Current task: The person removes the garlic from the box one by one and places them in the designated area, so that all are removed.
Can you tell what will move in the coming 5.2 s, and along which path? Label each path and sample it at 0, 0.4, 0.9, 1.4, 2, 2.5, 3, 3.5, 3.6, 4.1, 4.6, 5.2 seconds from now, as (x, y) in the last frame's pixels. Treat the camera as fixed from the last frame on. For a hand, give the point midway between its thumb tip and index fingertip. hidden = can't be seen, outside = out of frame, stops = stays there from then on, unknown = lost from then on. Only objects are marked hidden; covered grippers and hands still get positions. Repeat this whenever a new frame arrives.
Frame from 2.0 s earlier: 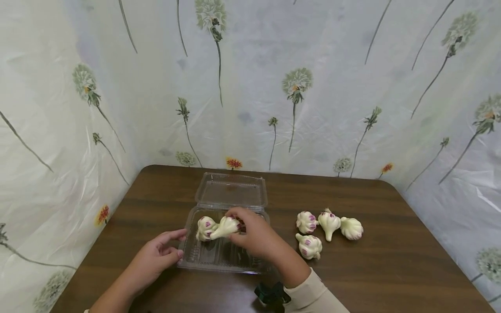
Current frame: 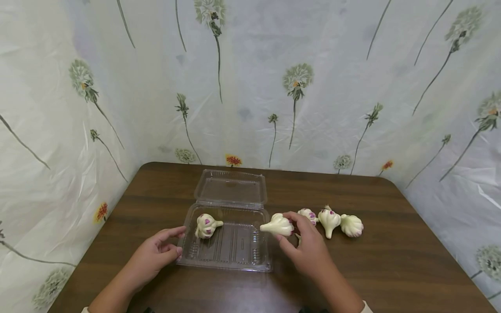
white garlic bulb with purple marks: (279, 225) (295, 228) (309, 230) (324, 233) (334, 235) (334, 240) (334, 243) stops
right hand: (289, 223) (304, 225) (317, 226) (332, 228) (341, 230) (341, 234) (341, 235) (340, 235) (341, 235) (345, 233) (344, 227) (297, 230)

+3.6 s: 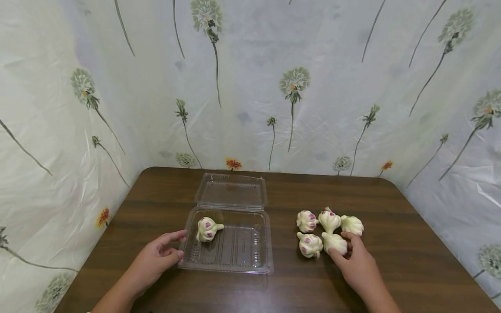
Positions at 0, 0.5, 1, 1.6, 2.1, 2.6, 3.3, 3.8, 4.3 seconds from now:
right hand: (341, 236) (345, 234) (344, 228) (296, 232) (261, 231) (235, 227) (218, 220) (213, 223) (212, 230)

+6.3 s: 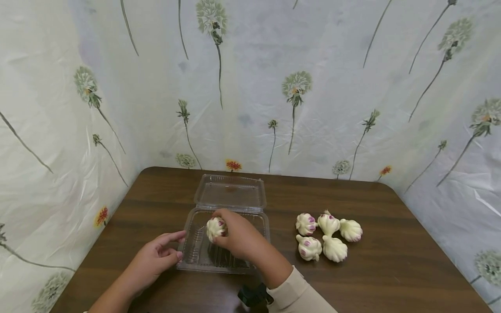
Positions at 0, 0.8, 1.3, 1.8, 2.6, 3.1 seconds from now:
white garlic bulb with purple marks: (217, 230) (230, 224) (246, 221) (270, 224) (314, 222) (345, 232)
right hand: (223, 225) (239, 219) (254, 217) (279, 220) (320, 217) (352, 225)

